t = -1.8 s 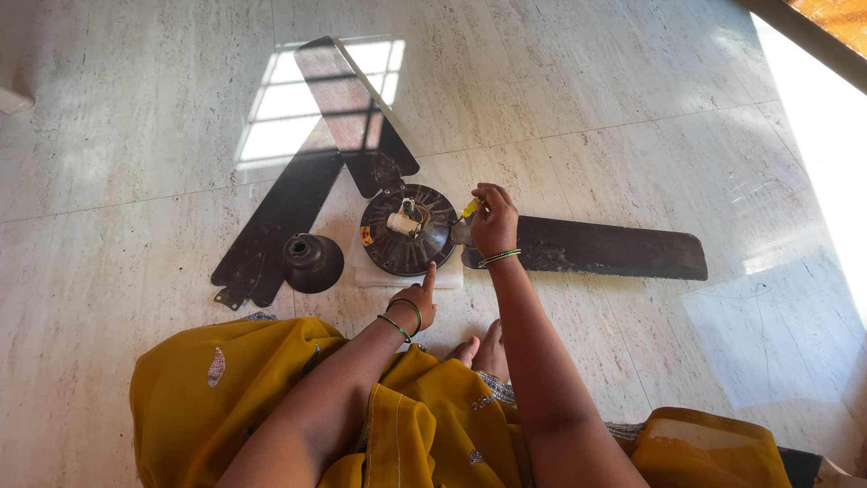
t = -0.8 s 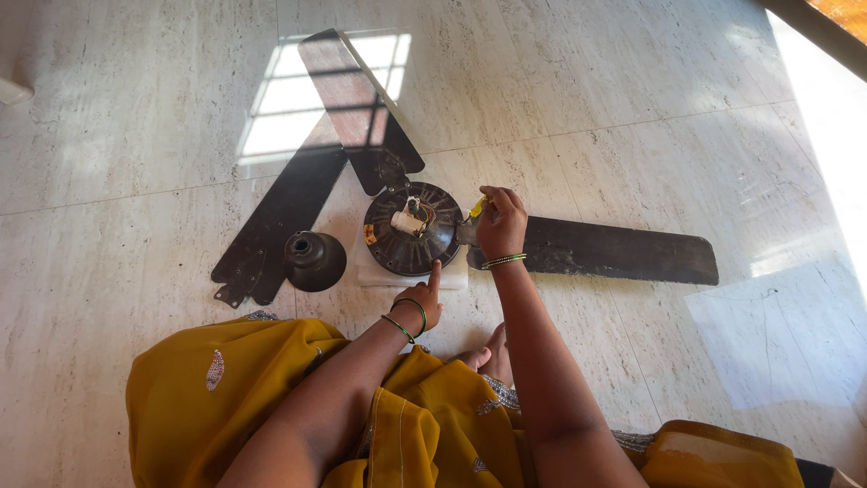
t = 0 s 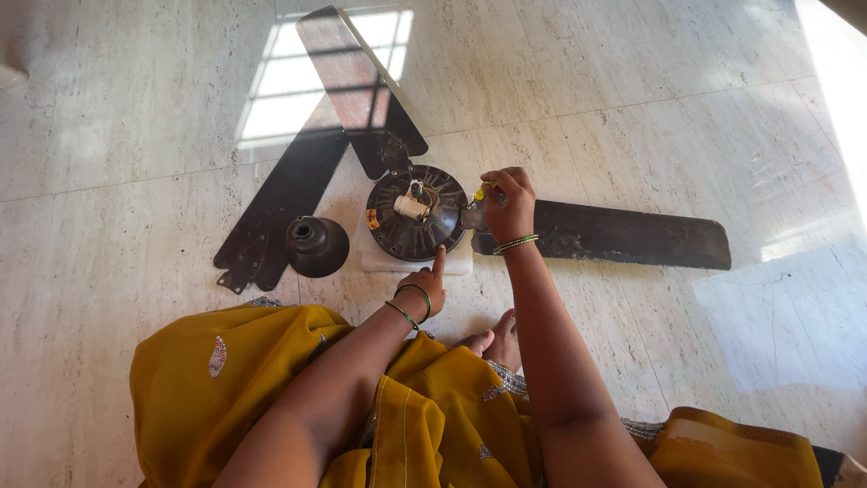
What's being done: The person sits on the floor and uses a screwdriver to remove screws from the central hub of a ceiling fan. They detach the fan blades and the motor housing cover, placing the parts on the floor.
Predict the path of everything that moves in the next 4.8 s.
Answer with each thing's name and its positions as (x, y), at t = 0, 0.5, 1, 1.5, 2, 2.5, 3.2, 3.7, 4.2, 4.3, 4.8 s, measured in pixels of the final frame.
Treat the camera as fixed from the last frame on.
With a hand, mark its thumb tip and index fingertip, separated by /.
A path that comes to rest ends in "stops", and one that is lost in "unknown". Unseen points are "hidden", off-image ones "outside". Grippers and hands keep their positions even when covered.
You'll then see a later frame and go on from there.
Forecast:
yellow-handled screwdriver: (480, 194) (484, 194) (514, 171) (537, 182) (542, 181) (542, 183) (528, 185) (507, 196) (502, 195) stops
small dark screw: hidden hidden (461, 203) (475, 201) (475, 201) (473, 199) hidden hidden hidden hidden (393, 282)
left hand: (445, 294)/(438, 246) (444, 294)/(438, 247) (444, 254)/(441, 243) (472, 223)/(481, 203) (472, 223)/(475, 214) (467, 219)/(471, 209) (406, 273)/(406, 275) (394, 288)/(397, 285) (393, 290)/(393, 282) stops
right hand: (488, 187)/(484, 178) (498, 187)/(489, 181) (540, 157)/(538, 149) (563, 167)/(564, 159) (566, 168)/(566, 160) (565, 169)/(566, 163) (550, 164)/(555, 154) (523, 172)/(526, 165) (519, 177)/(522, 169) (517, 179)/(521, 171) (514, 180)/(513, 173)

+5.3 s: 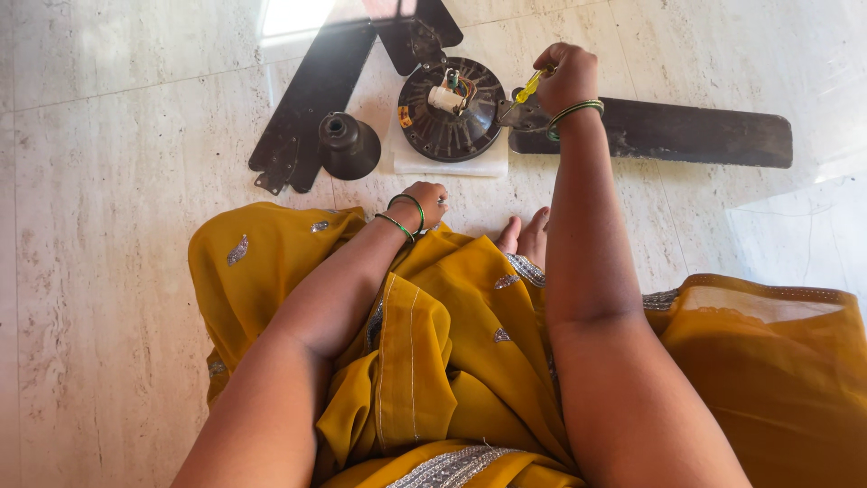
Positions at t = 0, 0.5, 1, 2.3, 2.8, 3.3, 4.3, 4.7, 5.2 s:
yellow-handled screwdriver: (527, 91) (514, 91) (509, 89) stops
left hand: (446, 209)/(442, 200) (443, 202)/(441, 187) (443, 196)/(447, 162) (434, 202)/(444, 172) stops
right hand: (550, 72)/(539, 66) (535, 81)/(524, 73) (529, 77)/(515, 72) (524, 88)/(511, 86) (513, 83)/(502, 72) (517, 85)/(502, 77) (530, 78)/(520, 71) (522, 80)/(518, 67) (515, 79)/(516, 68)

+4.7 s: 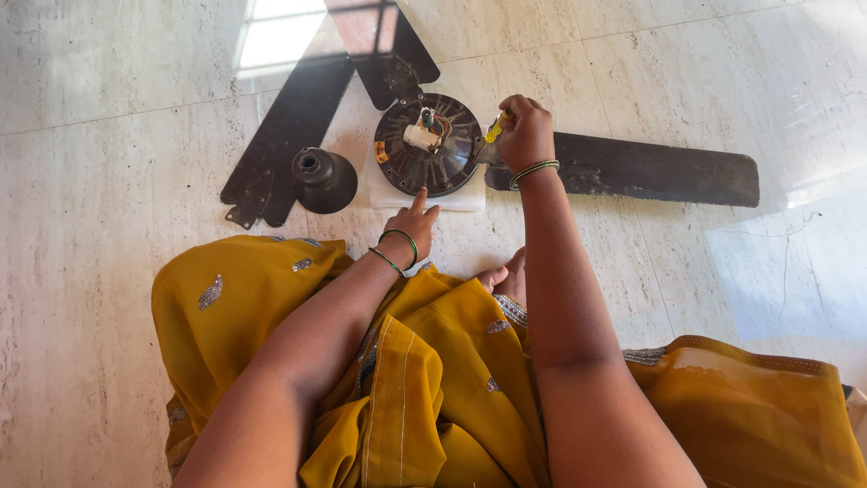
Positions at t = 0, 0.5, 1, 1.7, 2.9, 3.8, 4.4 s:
right hand: (508, 120)/(504, 108) (501, 119)/(502, 109) (493, 118)/(496, 113) (496, 127)/(496, 118) (489, 121)/(498, 127) (495, 132)/(494, 128) (499, 135)/(511, 130)

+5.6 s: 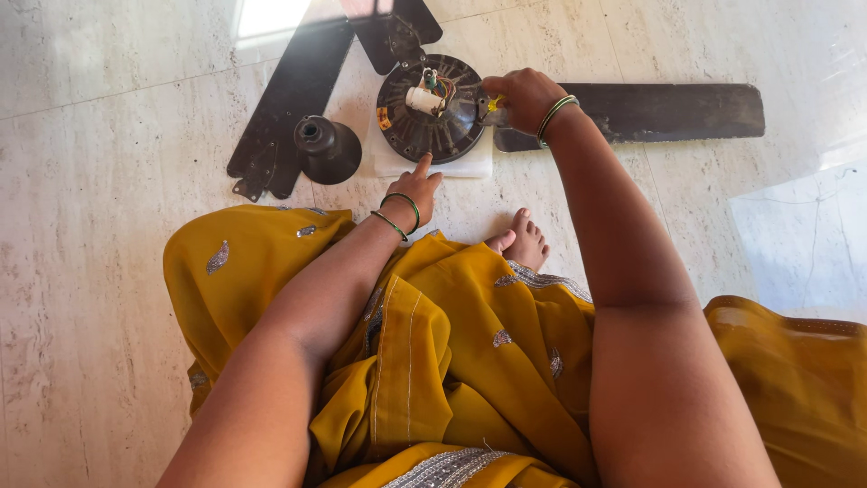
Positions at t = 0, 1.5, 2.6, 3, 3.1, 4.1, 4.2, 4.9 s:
dark brown fan blade: (627, 113) (627, 113) (627, 113) (625, 125) (625, 138) (616, 177) (617, 166) (617, 166)
right hand: (505, 105)/(490, 95) (505, 84)/(504, 84) (497, 107)/(491, 93) (495, 97)/(492, 86) (491, 97)/(492, 89) (498, 100)/(492, 94) (497, 102)/(492, 95) (476, 94)/(489, 99)

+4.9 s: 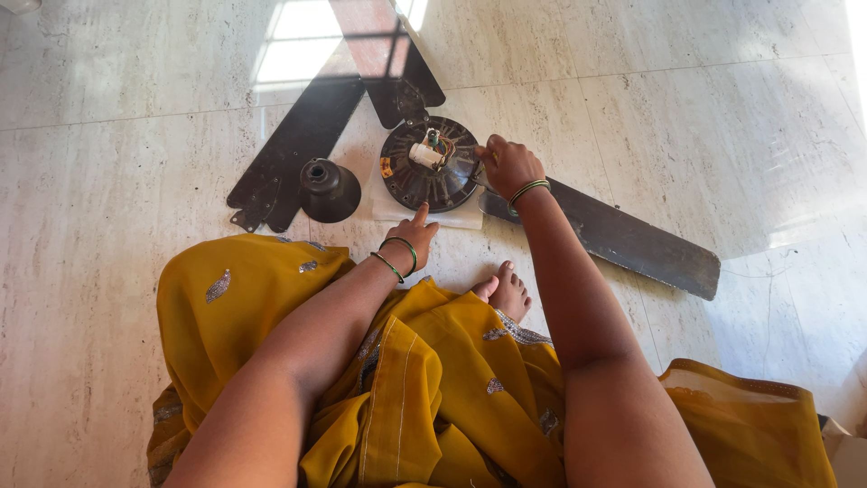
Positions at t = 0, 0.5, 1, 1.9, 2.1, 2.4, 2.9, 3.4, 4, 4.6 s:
right hand: (481, 153)/(492, 159) (489, 155)/(493, 154) (489, 154)/(492, 150) (493, 153)/(495, 149) (496, 158)/(494, 156) (502, 169)/(490, 159) (487, 147)/(497, 146) (496, 155)/(498, 152) (494, 157)/(508, 148) (503, 168)/(492, 158)

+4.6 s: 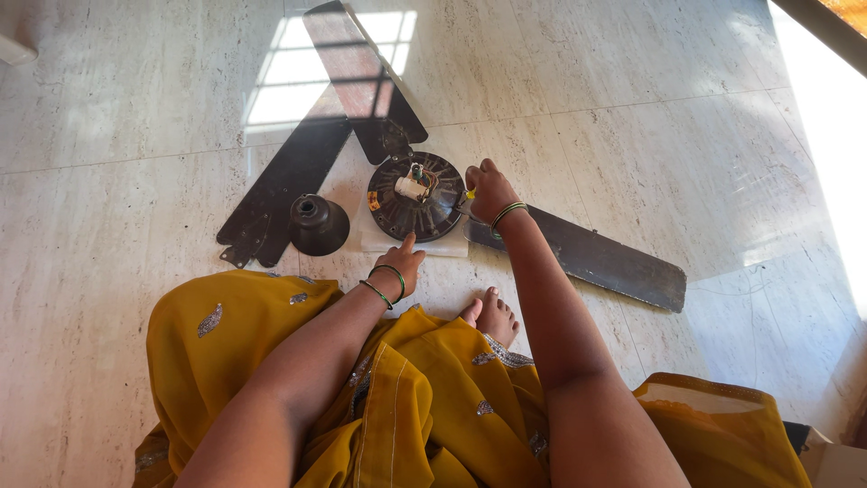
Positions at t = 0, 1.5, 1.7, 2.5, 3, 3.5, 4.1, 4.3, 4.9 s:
right hand: (482, 198)/(472, 189) (482, 198)/(471, 190) (478, 193)/(469, 177) (476, 190)/(478, 177) (482, 191)/(475, 184) (478, 177)/(488, 177) (467, 183)/(487, 171) (478, 176)/(486, 176) (467, 187)/(480, 174)

